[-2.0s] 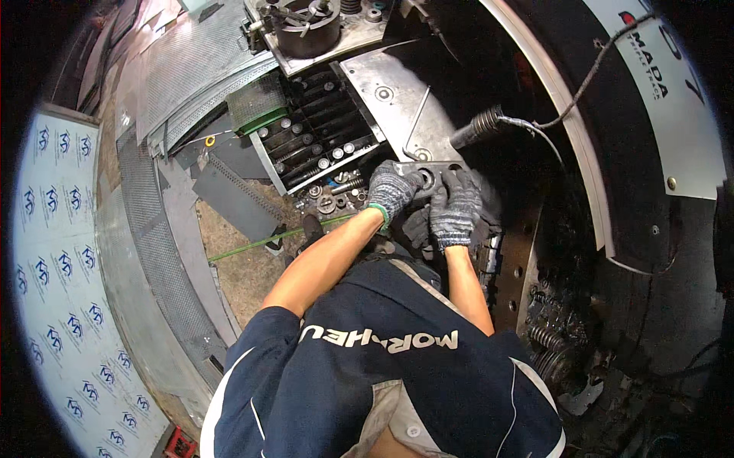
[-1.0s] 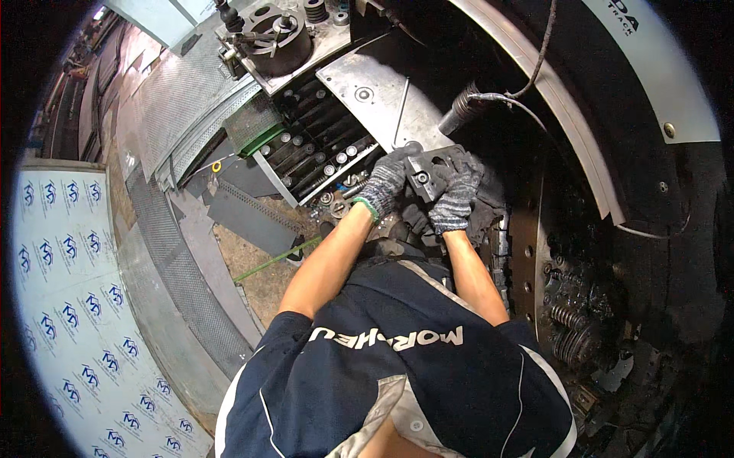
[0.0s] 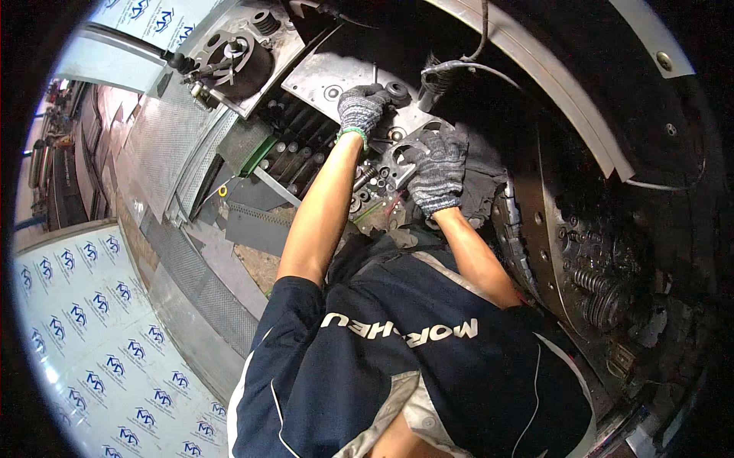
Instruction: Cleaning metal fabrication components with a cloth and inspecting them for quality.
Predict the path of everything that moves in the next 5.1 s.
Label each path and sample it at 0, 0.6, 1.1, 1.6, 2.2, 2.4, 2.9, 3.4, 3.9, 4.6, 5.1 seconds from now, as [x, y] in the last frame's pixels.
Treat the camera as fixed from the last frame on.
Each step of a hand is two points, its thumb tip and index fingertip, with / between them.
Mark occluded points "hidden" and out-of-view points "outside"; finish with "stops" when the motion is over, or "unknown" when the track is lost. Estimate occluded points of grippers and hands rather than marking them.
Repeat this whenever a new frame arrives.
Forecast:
rectangular metal holder block with two holes: [417, 143] [414, 151] [421, 151] [422, 166] [424, 183] [439, 171] [440, 164] [433, 163] [431, 164] [432, 152] [437, 152]
dark grey cloth: [482, 189] [482, 189] [436, 190] [398, 158] [412, 160] [443, 173] [426, 181] [414, 171] [425, 184] [420, 208] [420, 204]
left hand: [387, 91]/[379, 90] [386, 159]/[389, 163] [406, 183]/[411, 189] [383, 154]/[416, 160] [424, 175]/[418, 183] [423, 170]/[428, 187] [422, 169]/[427, 178] [422, 168]/[426, 181] [423, 163]/[426, 179] [430, 182]/[421, 170] [429, 173]/[415, 163]
right hand: [412, 166]/[408, 156] [420, 173]/[413, 146] [457, 144]/[468, 126] [404, 198]/[406, 175] [437, 194]/[438, 172] [470, 170]/[479, 157] [450, 158]/[457, 142] [435, 185]/[437, 164] [453, 171]/[454, 165] [466, 161]/[473, 150] [465, 206]/[462, 165]

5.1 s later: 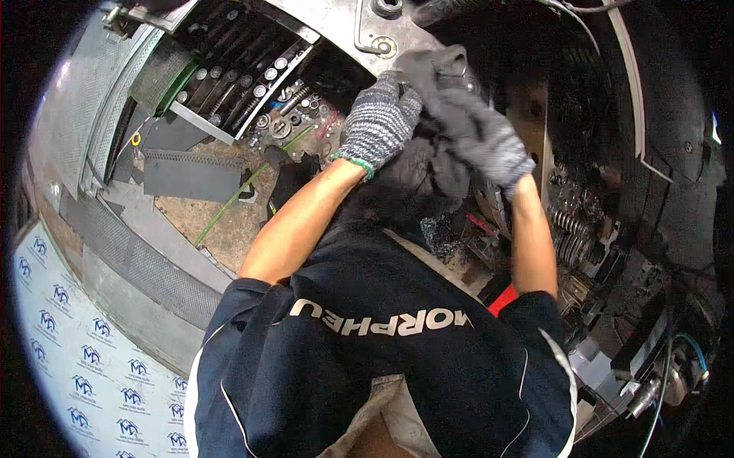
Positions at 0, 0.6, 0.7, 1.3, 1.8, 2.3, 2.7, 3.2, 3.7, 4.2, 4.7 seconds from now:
rectangular metal holder block with two holes: [430, 73] [440, 74] [439, 72] [443, 66] [456, 96] [420, 96] [451, 69] [453, 72] [455, 76] [455, 75] [448, 82]
dark grey cloth: [434, 132] [425, 155] [435, 137] [424, 124] [452, 177] [432, 137] [434, 115] [429, 100] [435, 126] [432, 128] [467, 161]
left hand: [422, 94]/[397, 81] [428, 94]/[401, 83] [420, 95]/[398, 90] [408, 99]/[385, 86] [396, 108]/[427, 91] [398, 118]/[411, 97] [420, 130]/[416, 83] [411, 114]/[403, 72] [418, 124]/[408, 73] [412, 108]/[424, 85] [429, 99]/[402, 80]
right hand: [456, 135]/[457, 91] [446, 126]/[443, 105] [450, 122]/[447, 97] [424, 134]/[436, 95] [474, 171]/[477, 143] [435, 154]/[445, 110] [433, 127]/[451, 92] [427, 87]/[435, 64] [441, 119]/[452, 90] [439, 125]/[449, 103] [483, 157]/[497, 141]

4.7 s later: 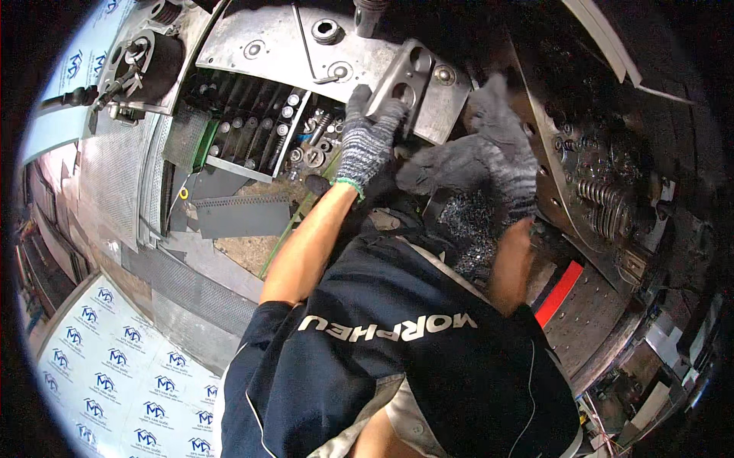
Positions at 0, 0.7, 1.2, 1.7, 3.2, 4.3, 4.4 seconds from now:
round steel die ring: [326, 31] [326, 31] [326, 31] [301, 39] hidden [253, 187] [249, 190]
dark grey cloth: [468, 151] [416, 137] [434, 143] [394, 174] [186, 170] [253, 117] [249, 119]
left hand: [397, 104]/[373, 94] [384, 102]/[372, 86] [368, 58]/[340, 35] [315, 44]/[305, 30] [241, 208]/[199, 184] [296, 185]/[231, 159] [289, 184]/[225, 160]
right hand: [483, 142]/[494, 120] [413, 125]/[413, 95] [456, 132]/[465, 81] [423, 169]/[435, 121] [204, 197]/[183, 166] [261, 138]/[247, 132] [264, 136]/[252, 125]

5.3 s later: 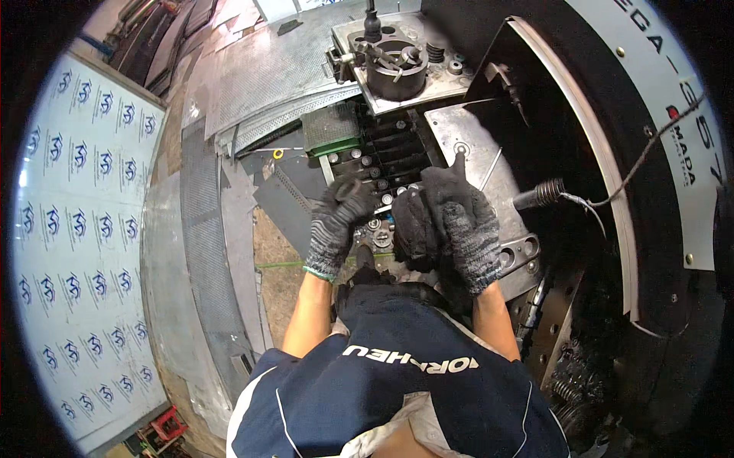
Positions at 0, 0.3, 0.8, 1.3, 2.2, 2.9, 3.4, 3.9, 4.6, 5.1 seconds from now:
round steel die ring: hidden hidden hidden [344, 206] [416, 213] [389, 171] [388, 195] [392, 198] [398, 201] [397, 210]
dark grey cloth: [424, 215] [394, 213] [368, 230] [401, 173] hidden [425, 233] [408, 180] [386, 188] [429, 194] [395, 207]
left hand: [364, 194]/[364, 175] [399, 221]/[392, 200] [358, 188]/[374, 181] [329, 182]/[353, 183] [436, 240]/[415, 175] [418, 194]/[394, 150] [404, 218]/[394, 169] [375, 197]/[369, 172] [401, 213]/[371, 169] [392, 230]/[371, 176]
right hand: [443, 205]/[445, 188] [401, 232]/[399, 210] [375, 230]/[364, 215] [408, 180]/[402, 146] [407, 276]/[401, 230] [447, 193]/[444, 177] [407, 193]/[405, 165] [392, 220]/[387, 186] [413, 228]/[424, 195] [399, 242]/[392, 200]

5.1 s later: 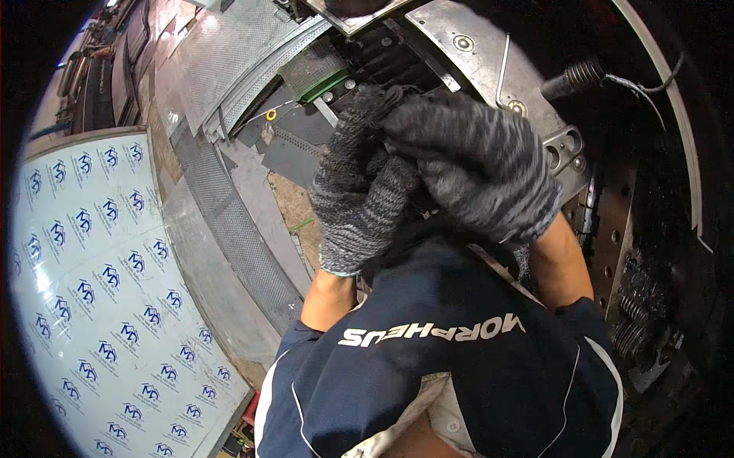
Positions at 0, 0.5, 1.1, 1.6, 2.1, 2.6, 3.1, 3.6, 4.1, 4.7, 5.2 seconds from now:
round steel die ring: [409, 130] [411, 140] [420, 156] [401, 134] [418, 134] [414, 134] [416, 127] [434, 167] [432, 156] [437, 180] [444, 185]
dark grey cloth: [404, 126] hidden hidden hidden [429, 102] [430, 93] [420, 97] [453, 207] [451, 197] [448, 139] [385, 150]
left hand: [410, 157]/[359, 97] [436, 190]/[373, 125] [413, 216]/[382, 153] [424, 194]/[395, 132] [420, 189]/[405, 132] [405, 193]/[392, 137] [416, 179]/[403, 131] [407, 175]/[392, 127] [408, 176]/[391, 128] [426, 179]/[410, 129] [447, 195]/[426, 134]

